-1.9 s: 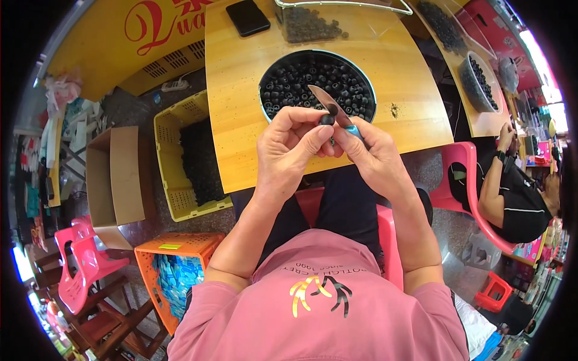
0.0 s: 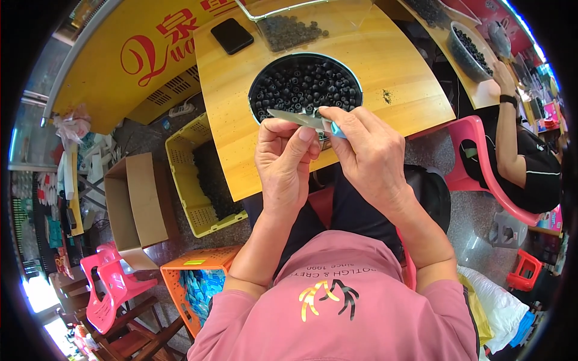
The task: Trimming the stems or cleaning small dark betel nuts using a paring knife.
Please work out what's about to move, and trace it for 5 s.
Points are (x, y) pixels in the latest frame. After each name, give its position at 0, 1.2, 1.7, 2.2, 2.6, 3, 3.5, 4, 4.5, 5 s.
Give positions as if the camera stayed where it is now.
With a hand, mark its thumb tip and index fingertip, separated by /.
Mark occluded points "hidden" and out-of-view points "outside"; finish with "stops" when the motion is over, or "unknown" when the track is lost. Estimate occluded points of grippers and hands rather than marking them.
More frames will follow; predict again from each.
paring knife with blue handle: (316, 123) (345, 96) (343, 102) (356, 103) (331, 130) (330, 132) (332, 119) (359, 107) (379, 118) (373, 139)
small dark betel nut: (308, 113) (317, 129) (320, 128) (328, 131) (318, 123) (319, 123) (325, 147) (346, 146) (179, 153) hidden
left hand: (304, 130)/(291, 125) (318, 141)/(306, 130) (320, 141)/(310, 126) (324, 141)/(321, 127) (314, 135)/(309, 125) (313, 136)/(309, 125) (319, 150)/(315, 136) (341, 154)/(339, 138) (179, 158)/(167, 153) (338, 299)/(330, 289)
right hand: (338, 131)/(332, 109) (346, 112)/(334, 113) (332, 128)/(331, 130) (341, 125)/(337, 128) (344, 137)/(344, 123) (345, 137)/(345, 122) (348, 129)/(347, 114) (345, 122)/(343, 131) (368, 128)/(362, 135) (361, 148)/(354, 150)

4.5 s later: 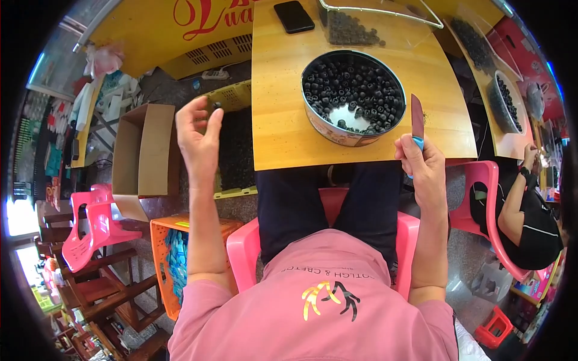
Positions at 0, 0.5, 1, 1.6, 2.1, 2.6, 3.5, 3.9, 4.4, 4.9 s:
paring knife with blue handle: (417, 132) (405, 149) (392, 154) (399, 152) (423, 152) (420, 151) (430, 147) (423, 139) (417, 139) (413, 138)
left hand: (216, 110)/(205, 101) (361, 279)/(356, 267) (390, 332)/(384, 323) (373, 332)/(375, 324) (346, 83)/(350, 77) (386, 108)/(390, 88) (351, 89)/(352, 77) (323, 127)/(321, 113) (318, 92)/(322, 90) (337, 91)/(334, 79)
right hand: (406, 137)/(397, 143) (393, 154)/(385, 154) (382, 160)/(373, 161) (387, 158)/(378, 159) (412, 153)/(401, 154) (410, 153)/(400, 153) (422, 145)/(412, 146) (414, 136)/(405, 137) (406, 141)/(399, 142) (404, 141)/(397, 139)

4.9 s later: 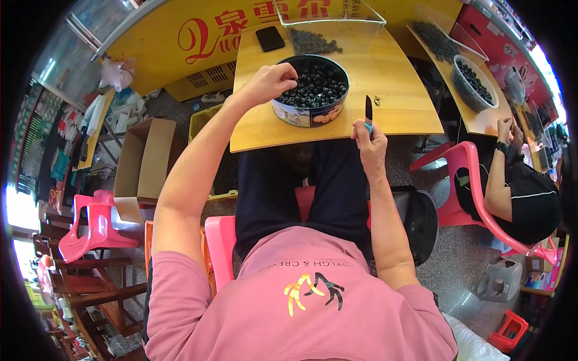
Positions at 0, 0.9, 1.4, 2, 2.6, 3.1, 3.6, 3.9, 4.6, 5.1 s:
paring knife with blue handle: (368, 120) (365, 118) (366, 120) (325, 103) (325, 110) (323, 115) (326, 118) (309, 136) (340, 116) (326, 125)
round tin of dark nuts: (309, 90) (305, 94) (285, 103) stops
small dark betel nut: hidden hidden (278, 119) (300, 117) (298, 128) (296, 132) (302, 136) (297, 131) (311, 156) (307, 146)
left hand: (294, 88)/(293, 81) (303, 117)/(300, 109) (276, 125)/(274, 115) (300, 125)/(300, 113) (298, 136)/(297, 110) (294, 140)/(296, 132) (299, 142)/(302, 133) (294, 137)/(298, 127) (309, 162)/(311, 149) (304, 154)/(307, 141)
right hand: (359, 123)/(354, 125) (355, 122)/(352, 126) (356, 123)/(353, 125) (310, 114)/(309, 118) (308, 121)/(306, 121) (309, 127)/(304, 125) (312, 129)/(305, 125) (311, 143)/(312, 131) (338, 120)/(340, 110) (314, 138)/(310, 146)

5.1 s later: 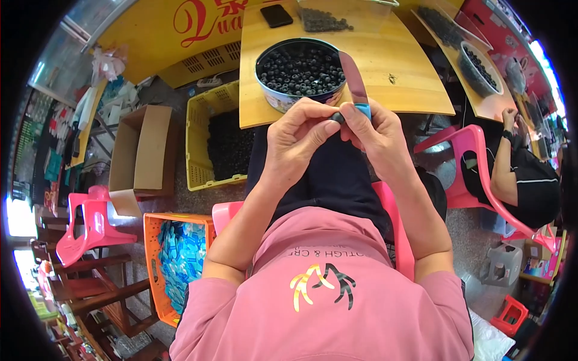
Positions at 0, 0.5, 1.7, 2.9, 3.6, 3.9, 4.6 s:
paring knife with blue handle: (359, 96) (331, 107) (342, 106) (362, 86) (370, 83) (369, 88) (357, 95)
small dark betel nut: (338, 118) (325, 109) (324, 131) hidden hidden hidden hidden
small dark betel nut: hidden hidden hidden (332, 70) (338, 95) (337, 101) (331, 111)
left hand: (334, 126)/(337, 113) (325, 114)/(325, 104) (323, 140)/(323, 127) (329, 78)/(330, 68) (336, 105)/(333, 90) (335, 112)/(335, 96) (331, 119)/(329, 109)
right hand: (347, 109)/(339, 118) (344, 114)/(343, 100) (335, 118)/(323, 132) (353, 94)/(344, 103) (350, 95)/(344, 94) (345, 103)/(343, 102) (348, 109)/(344, 111)

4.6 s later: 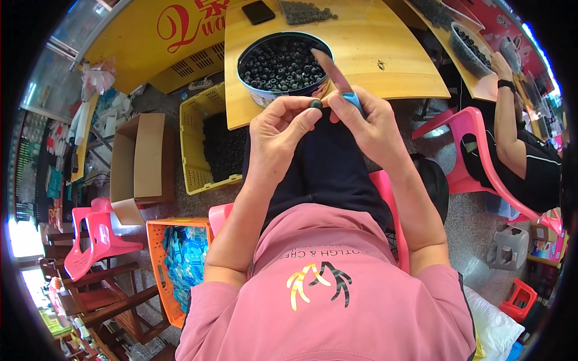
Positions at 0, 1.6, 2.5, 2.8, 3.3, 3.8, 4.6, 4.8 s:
paring knife with blue handle: (342, 86) (330, 92) (378, 87) (368, 77) (358, 85) (338, 100) (327, 106) (352, 85)
small dark betel nut: (316, 105) (291, 122) hidden hidden hidden hidden hidden hidden
small dark betel nut: hidden hidden hidden (325, 78) (322, 103) (318, 107) (323, 120) (327, 118)
left hand: (317, 114)/(314, 102) (286, 129)/(280, 116) (303, 73)/(306, 65) (325, 80)/(325, 72) (321, 112)/(323, 93) (317, 115)/(316, 104) (322, 134)/(321, 119) (326, 133)/(325, 119)
right hand: (332, 102)/(331, 104) (324, 104)/(316, 113) (362, 95)/(358, 103) (350, 87)/(342, 86) (332, 103)/(330, 100) (334, 112)/(334, 106) (338, 108)/(338, 95) (346, 99)/(344, 98)

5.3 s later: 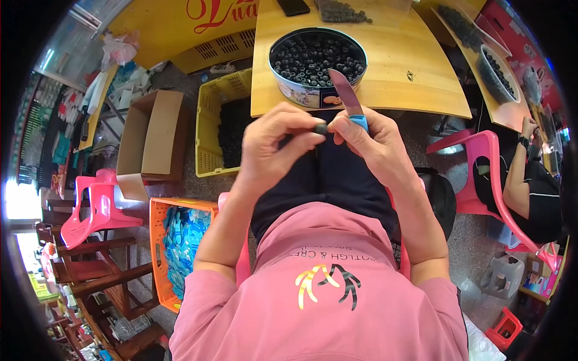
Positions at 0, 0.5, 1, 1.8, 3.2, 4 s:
paring knife with blue handle: (353, 108) (389, 94) (396, 102) (389, 98) (356, 109) (363, 103)
small dark betel nut: hidden hidden hidden (355, 106) (350, 101) (329, 123)
left hand: (315, 135)/(312, 122) (283, 70)/(282, 63) (315, 65)/(316, 57) (347, 106)/(351, 96) (346, 111)/(344, 101) (327, 132)/(324, 117)
right hand: (344, 120)/(335, 125) (375, 101)/(367, 108) (383, 107)/(375, 113) (364, 109)/(360, 100) (362, 116)/(365, 104) (345, 115)/(333, 119)

